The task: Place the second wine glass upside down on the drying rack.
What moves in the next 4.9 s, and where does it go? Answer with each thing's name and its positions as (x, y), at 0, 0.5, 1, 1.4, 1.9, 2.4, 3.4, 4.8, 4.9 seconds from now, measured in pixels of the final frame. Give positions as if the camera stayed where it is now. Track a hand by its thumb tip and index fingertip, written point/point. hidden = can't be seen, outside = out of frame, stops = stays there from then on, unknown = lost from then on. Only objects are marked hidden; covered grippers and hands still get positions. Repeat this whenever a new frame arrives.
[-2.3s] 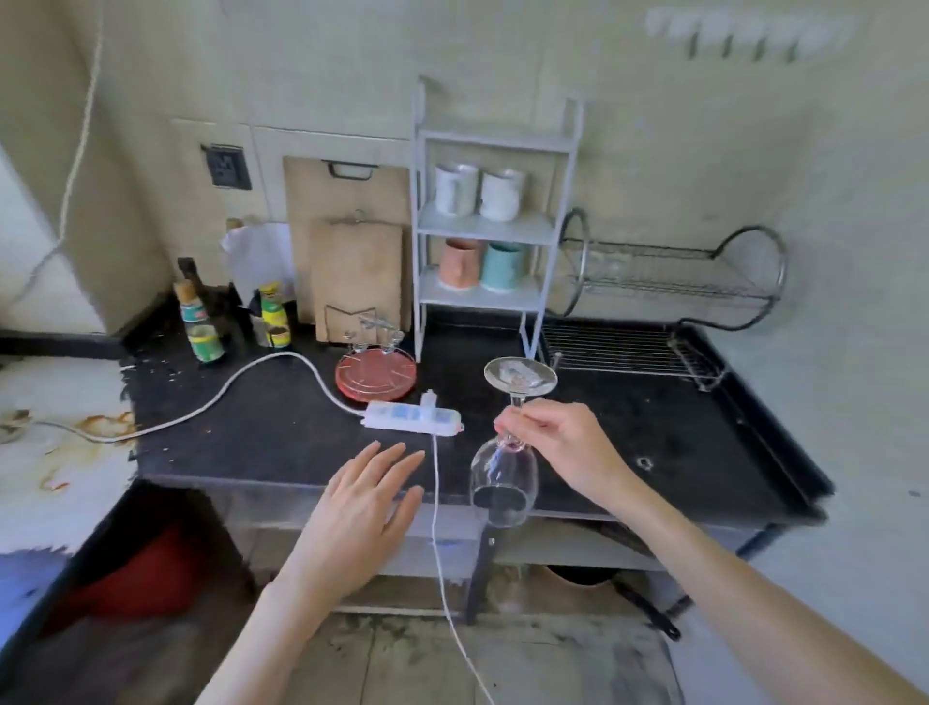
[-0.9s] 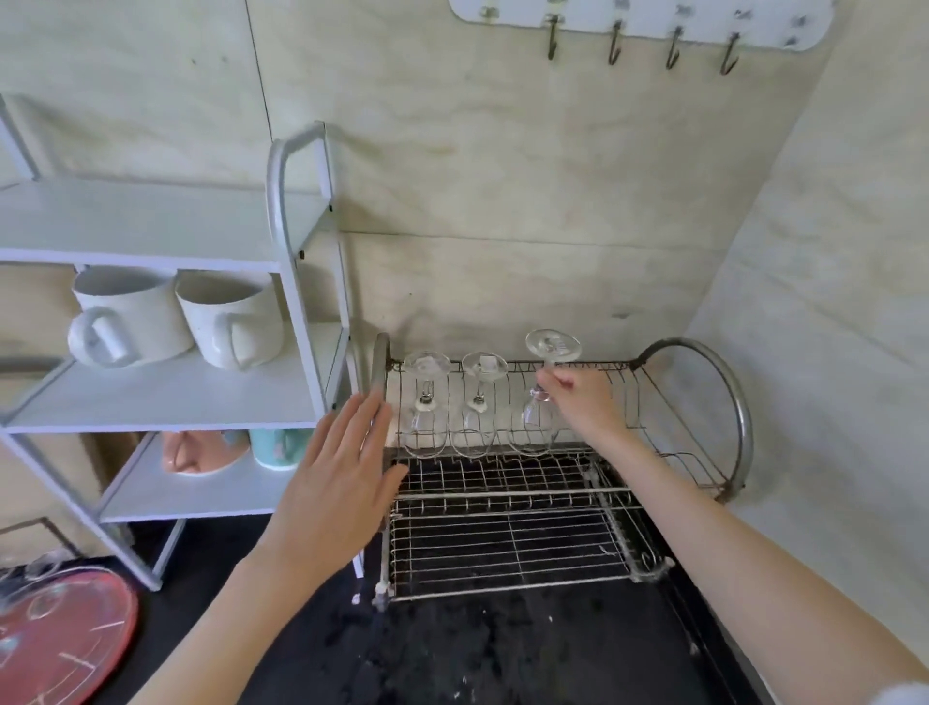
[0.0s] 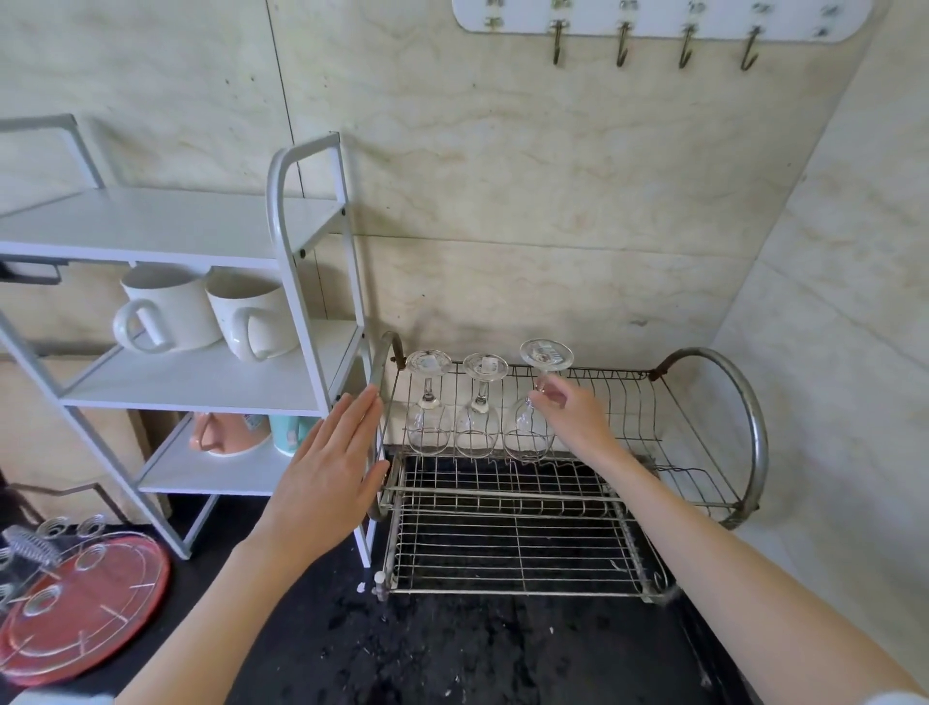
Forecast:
large clear wine glass: (534, 406) (534, 425) hidden hidden hidden hidden hidden hidden hidden
left hand: (389, 456)/(375, 397) (338, 581)/(333, 512) outside unknown
right hand: (528, 393)/(530, 385) (431, 521)/(440, 461) outside unknown

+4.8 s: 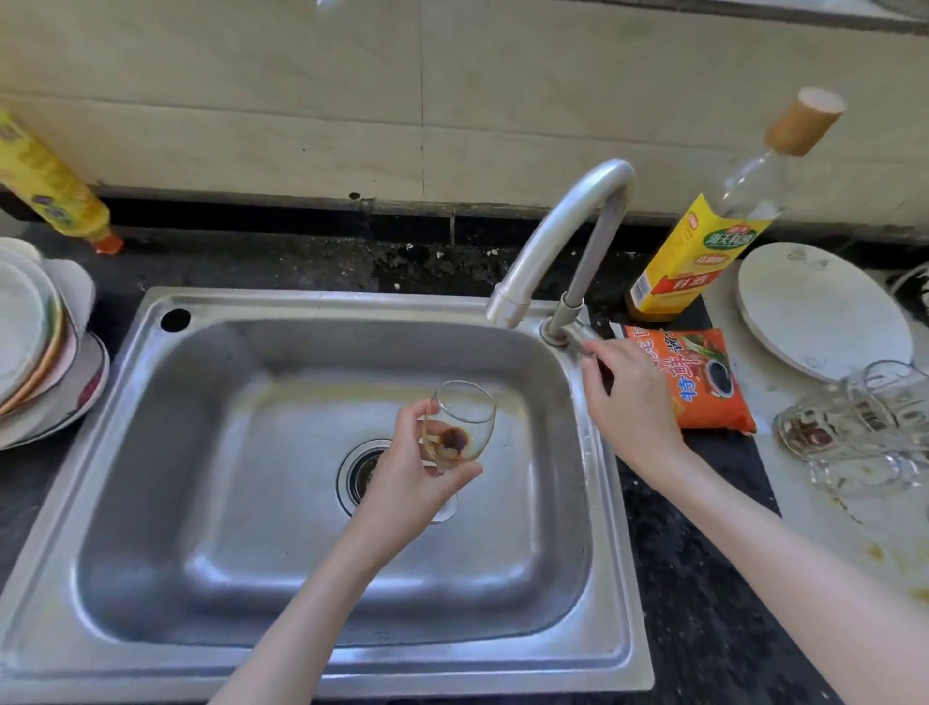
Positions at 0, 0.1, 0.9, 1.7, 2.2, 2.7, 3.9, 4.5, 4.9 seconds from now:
small clear wine glass: (453, 436) (448, 443) (439, 522) (449, 476) (457, 465) (447, 485) (465, 446) (471, 449) (462, 449)
left hand: (479, 466)/(451, 415) (473, 473)/(446, 421) (470, 535)/(450, 515) (482, 496)/(441, 438) (485, 493)/(456, 431) (479, 492)/(446, 466) (489, 446)/(466, 401) (480, 372)/(472, 383) (442, 371)/(452, 391)
right hand: (585, 362)/(585, 342) (563, 399)/(569, 375) (557, 414)/(570, 385) (557, 415)/(570, 383) (558, 419)/(570, 383) (534, 417)/(535, 385) (479, 408)/(443, 407) (491, 386)/(426, 445) (460, 411)/(438, 429)

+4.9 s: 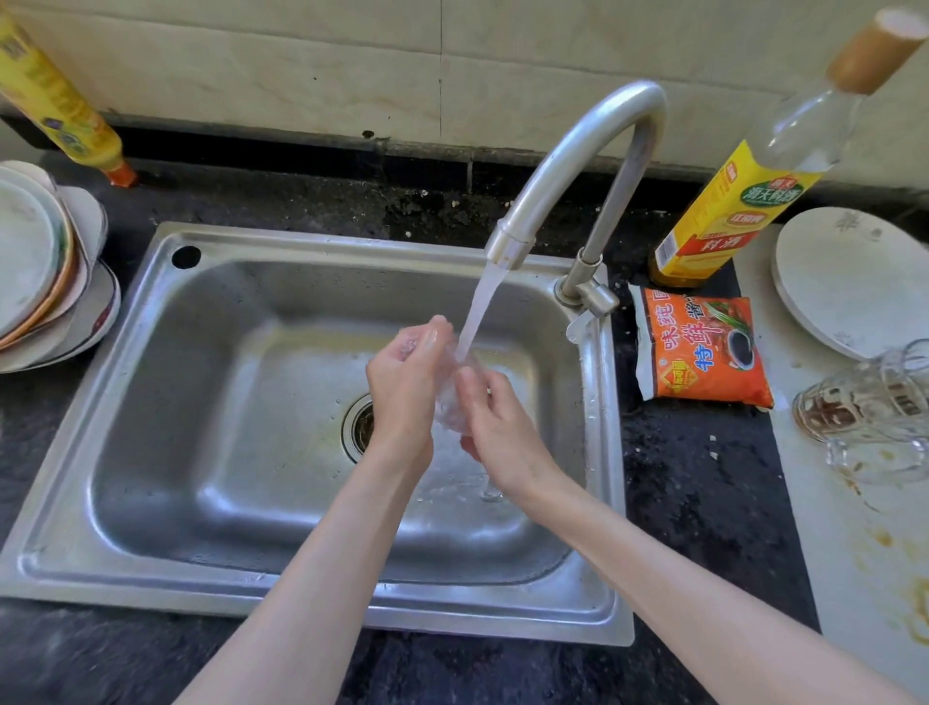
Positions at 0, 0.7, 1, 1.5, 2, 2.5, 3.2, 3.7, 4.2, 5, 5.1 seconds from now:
small clear wine glass: (462, 403) (502, 396) (483, 388) (488, 389) (499, 401) (490, 398) (486, 409) (490, 396) (484, 403) (462, 384) (464, 381)
left hand: (444, 321)/(452, 342) (462, 377)/(478, 374) (478, 396)/(461, 399) (479, 413)/(480, 410) (487, 444)/(486, 435) (471, 422)/(465, 418) (481, 458)/(517, 460) (447, 425)/(459, 424) (472, 429)/(479, 429) (451, 337)/(427, 334) (442, 331)/(442, 335)
right hand: (460, 363)/(438, 381) (524, 318)/(450, 394) (472, 347)/(447, 361) (474, 344)/(457, 364) (497, 324)/(466, 407) (488, 330)/(449, 410) (484, 326)/(456, 405) (492, 317)/(441, 392) (479, 328)/(456, 401) (478, 320)/(421, 381) (487, 313)/(418, 380)

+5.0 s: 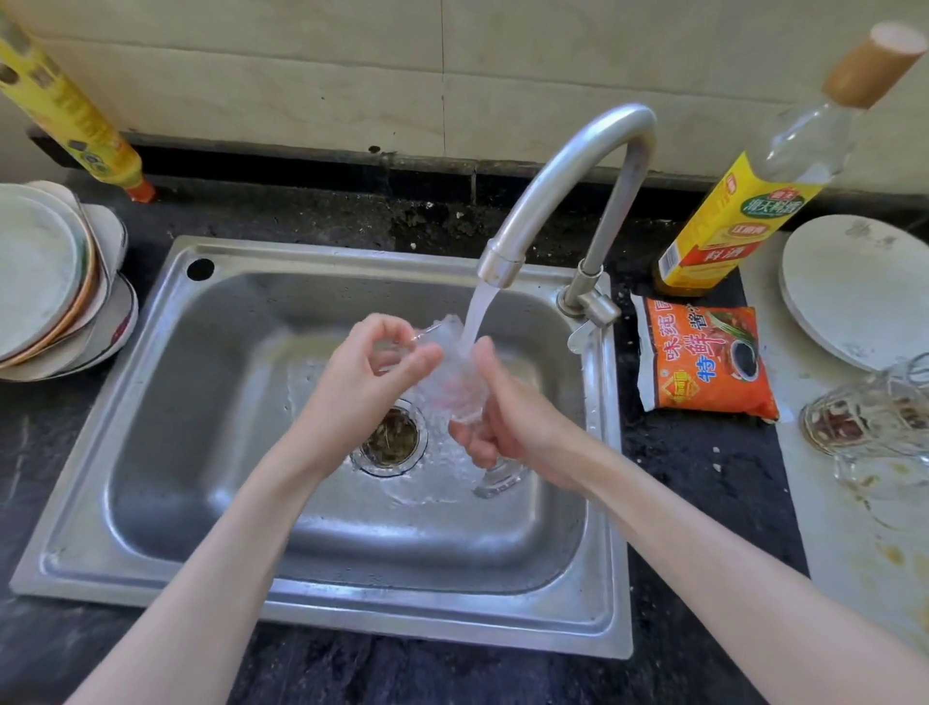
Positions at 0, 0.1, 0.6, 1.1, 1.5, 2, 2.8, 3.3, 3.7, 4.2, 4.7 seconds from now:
small clear wine glass: (460, 395) (462, 392) (431, 371) (415, 368) (418, 350) (468, 365) (473, 380) (483, 367) (469, 360) (496, 390) (511, 394)
metal faucet lever: (589, 327) (589, 327) (589, 327) (589, 327) (589, 327) (589, 327) (589, 327) (607, 308) stops
left hand: (448, 349)/(425, 346) (438, 345)/(440, 348) (405, 315)/(410, 335) (370, 330)/(402, 377) (412, 307)/(391, 302) (504, 387)/(468, 314) (512, 405)/(482, 332) (514, 386)/(490, 317) (501, 377)/(469, 315) (534, 422)/(497, 356) (507, 439)/(461, 374)
right hand: (475, 332)/(422, 392) (484, 326)/(418, 391) (456, 392)/(453, 425) (461, 347)/(448, 354) (489, 374)/(466, 391) (511, 384)/(483, 397) (571, 355)/(561, 352) (625, 297)/(603, 305) (614, 332)/(586, 335) (497, 404)/(491, 408) (566, 328)/(555, 348)

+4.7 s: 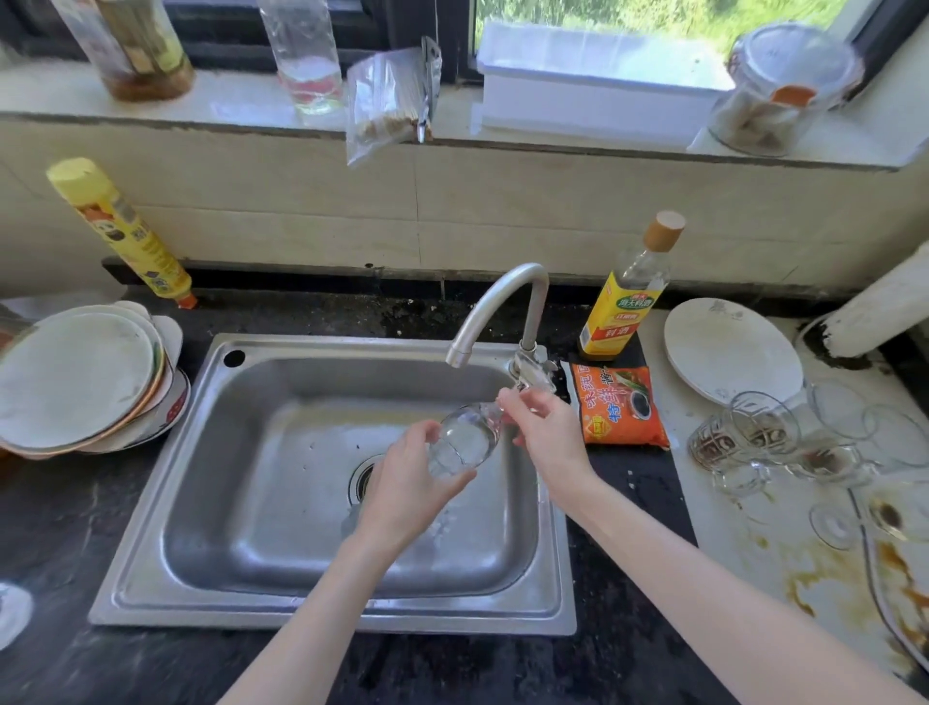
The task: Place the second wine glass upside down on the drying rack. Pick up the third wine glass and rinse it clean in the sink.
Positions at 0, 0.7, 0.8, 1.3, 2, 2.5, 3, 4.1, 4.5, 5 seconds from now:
small clear wine glass: (472, 435) (499, 476) (547, 523) hidden hidden hidden hidden hidden hidden hidden
left hand: (471, 466)/(438, 425) (481, 513)/(471, 453) (498, 554)/(503, 486) outside unknown
right hand: (502, 390)/(496, 403) (528, 442)/(520, 452) (576, 502)/(560, 507) unknown

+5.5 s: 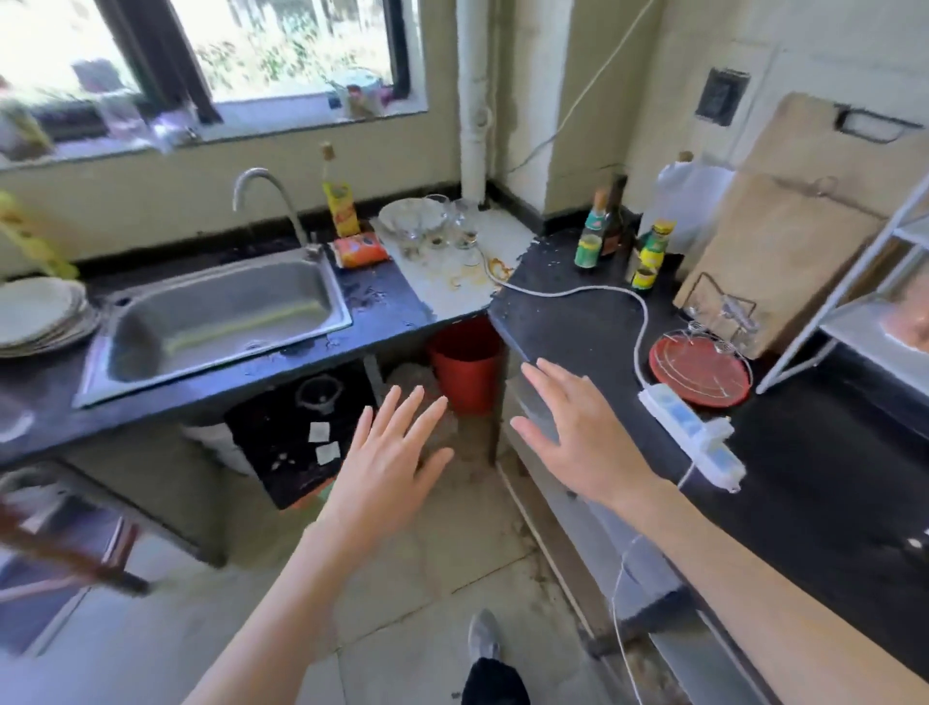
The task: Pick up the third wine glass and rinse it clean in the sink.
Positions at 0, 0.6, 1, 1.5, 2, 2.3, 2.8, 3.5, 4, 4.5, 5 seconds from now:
small clear wine glass: (467, 240) (467, 240) (467, 240) (467, 240) (458, 232) (393, 224) (279, 256) (247, 282) (256, 276) (261, 285) (261, 290)
left hand: (448, 448)/(439, 403) (377, 282)/(366, 267) (379, 243)/(370, 226) (391, 237)/(385, 223) (414, 243)/(404, 226) (400, 232)/(382, 209) (290, 249)/(270, 231) (249, 269)/(233, 259) (260, 261)/(243, 254) (264, 270)/(247, 264) (264, 272)/(249, 270)
right hand: (513, 414)/(523, 364) (435, 256)/(437, 226) (439, 225)/(446, 207) (459, 223)/(476, 203) (447, 224)/(450, 209) (388, 211)/(386, 202) (271, 233)/(269, 225) (298, 235)/(307, 233) (307, 236)/(309, 233) (317, 277)/(312, 272) (305, 273)/(311, 274)

